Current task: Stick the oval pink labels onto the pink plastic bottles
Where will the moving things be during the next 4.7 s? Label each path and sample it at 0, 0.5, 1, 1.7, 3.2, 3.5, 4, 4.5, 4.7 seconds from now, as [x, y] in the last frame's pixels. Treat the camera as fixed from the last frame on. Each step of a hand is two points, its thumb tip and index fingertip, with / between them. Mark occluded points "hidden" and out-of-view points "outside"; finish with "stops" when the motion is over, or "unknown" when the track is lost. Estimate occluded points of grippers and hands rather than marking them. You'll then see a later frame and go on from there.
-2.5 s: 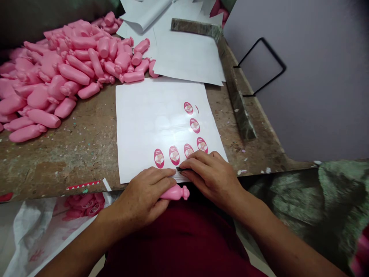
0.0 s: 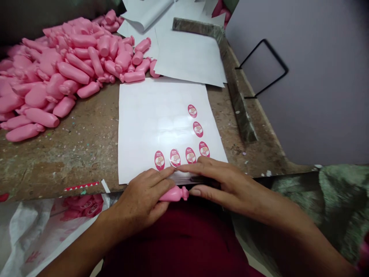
pink plastic bottle: [172, 194] [172, 194] [154, 170] [145, 160] [156, 169] [157, 169] [161, 165] stops
oval pink label: [175, 158] [174, 157] [179, 172] [170, 167] [176, 183] [179, 179] [173, 174] [166, 171] [165, 171]
small black blade tool: [203, 180] [186, 168] [210, 201] [201, 174] [209, 171] [207, 177] [206, 164] [198, 163] [198, 163]
left hand: [165, 194]/[174, 188] [165, 193]/[174, 186] [167, 168]/[162, 158] [168, 165]/[150, 148] [174, 176]/[163, 159] [171, 173]/[161, 156] [149, 143]/[165, 145] [141, 141]/[167, 146] [143, 142]/[167, 145]
right hand: [192, 183]/[177, 168] [182, 165]/[175, 166] [200, 177]/[186, 183] [174, 178]/[178, 180] [189, 169]/[185, 175] [187, 177]/[188, 185] [179, 171]/[181, 175] [173, 169]/[174, 173] [173, 170]/[174, 173]

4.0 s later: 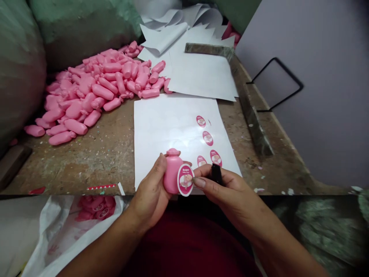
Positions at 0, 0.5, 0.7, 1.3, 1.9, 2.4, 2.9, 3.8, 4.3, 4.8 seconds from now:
pink plastic bottle: [173, 172] [176, 172] [176, 172] [176, 173] [177, 172] [170, 169] [177, 175] [175, 180] [169, 171] [170, 169]
oval pink label: [185, 180] [179, 177] [179, 177] [178, 178] [179, 178] [173, 176] [178, 181] [176, 181] [170, 172] [172, 170]
small black blade tool: [216, 174] [208, 172] [208, 172] [208, 173] [208, 172] [218, 184] [204, 168] [210, 160] [193, 208] [197, 203]
left hand: [164, 151]/[177, 154] [157, 150]/[179, 155] [159, 150]/[179, 154] [163, 152]/[180, 155] [170, 156]/[181, 156] [176, 161]/[177, 155] [195, 194]/[186, 160] [170, 160]/[180, 157] [170, 162]/[172, 155] [168, 159]/[172, 152]
right hand: [191, 178]/[192, 183] [185, 177]/[186, 180] [185, 177]/[185, 180] [184, 177]/[184, 180] [184, 177]/[185, 180] [200, 180]/[190, 163] [177, 176]/[187, 171] [192, 157]/[195, 167] [191, 194]/[170, 191] [192, 190]/[171, 186]

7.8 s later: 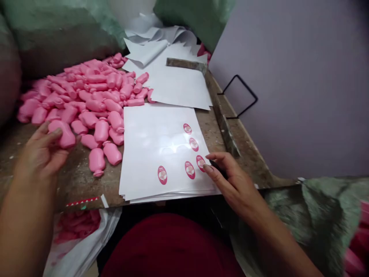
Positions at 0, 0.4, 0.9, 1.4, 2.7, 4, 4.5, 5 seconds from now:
pink plastic bottle: hidden [158, 172] [163, 213] [162, 213] [161, 214] [161, 213] [161, 213] [145, 151]
small black blade tool: [218, 168] [201, 177] [171, 187] [169, 186] [170, 186] [169, 186] [170, 184] [178, 169]
right hand: [202, 165]/[202, 159] [201, 178]/[191, 174] [174, 184]/[172, 187] [172, 181]/[172, 187] [173, 183]/[171, 186] [171, 183]/[170, 186] [173, 182]/[171, 184] [174, 167]/[170, 166]

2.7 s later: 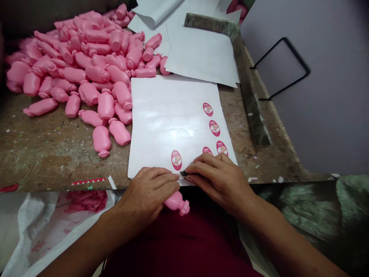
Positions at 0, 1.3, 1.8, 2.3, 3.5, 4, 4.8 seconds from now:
pink plastic bottle: [175, 202] [174, 201] [174, 201] [159, 131] [157, 131] [158, 132] [180, 160]
oval pink label: [176, 160] [176, 160] [176, 160] [176, 160] [176, 160] [179, 158] [184, 167]
small black blade tool: [184, 173] [183, 172] [185, 170] [195, 154] [192, 155] [210, 153] [219, 157]
left hand: [167, 190]/[180, 188] [168, 191]/[179, 189] [167, 191]/[179, 189] [174, 130]/[166, 127] [167, 126]/[164, 126] [170, 127]/[164, 125] [165, 131]/[186, 141]
right hand: [189, 170]/[186, 173] [187, 170]/[184, 173] [189, 169]/[186, 170] [190, 152]/[185, 151] [186, 151]/[186, 152] [183, 151]/[197, 159] [191, 153]/[195, 164]

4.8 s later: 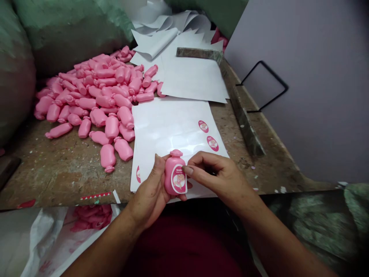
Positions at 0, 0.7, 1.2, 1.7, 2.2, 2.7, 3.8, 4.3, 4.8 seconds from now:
pink plastic bottle: [175, 173] [174, 172] [175, 169] [176, 172] [151, 188] hidden hidden hidden hidden
pink plastic bottle: [108, 157] [108, 157] [108, 157] [108, 157] [108, 157] [106, 159] [186, 148] [182, 149] [182, 148]
oval pink label: [179, 179] [177, 177] [176, 173] [177, 175] [150, 194] hidden hidden hidden hidden
small black blade tool: [209, 169] [206, 168] [203, 165] [197, 165] [206, 156] hidden [211, 171] [210, 169] [208, 167]
left hand: [159, 150]/[181, 156] [170, 155]/[181, 156] [186, 172]/[181, 156] [169, 155]/[183, 159] [153, 210]/[153, 172] [97, 166]/[111, 154] [195, 147]/[192, 145] [188, 147]/[188, 144] [188, 146]/[189, 144]
right hand: [184, 167]/[189, 176] [182, 165]/[188, 175] [187, 161]/[189, 166] [178, 168]/[188, 160] [188, 157]/[195, 157] unknown

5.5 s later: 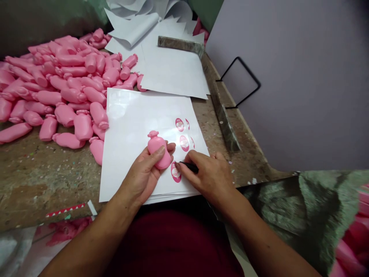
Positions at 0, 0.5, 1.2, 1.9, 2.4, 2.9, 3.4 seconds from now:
pink plastic bottle: [159, 151] [169, 164] [171, 175] [169, 169] [144, 183] hidden hidden
oval pink label: [176, 172] [187, 182] [175, 186] [172, 178] [141, 190] hidden hidden
small black blade tool: [190, 167] [212, 167] [203, 169] [195, 164] [200, 163] [200, 162] [215, 166]
left hand: [163, 146]/[165, 143] [169, 149]/[173, 146] [164, 152]/[178, 155] [185, 181]/[174, 154] [143, 170]/[150, 165] [75, 171]/[87, 159] [98, 145]/[81, 133]
right hand: [179, 163]/[187, 168] [188, 163]/[195, 173] [178, 166]/[186, 175] [182, 156]/[184, 160] [182, 158]/[187, 163] [184, 157]/[186, 160] [204, 162]/[200, 162]

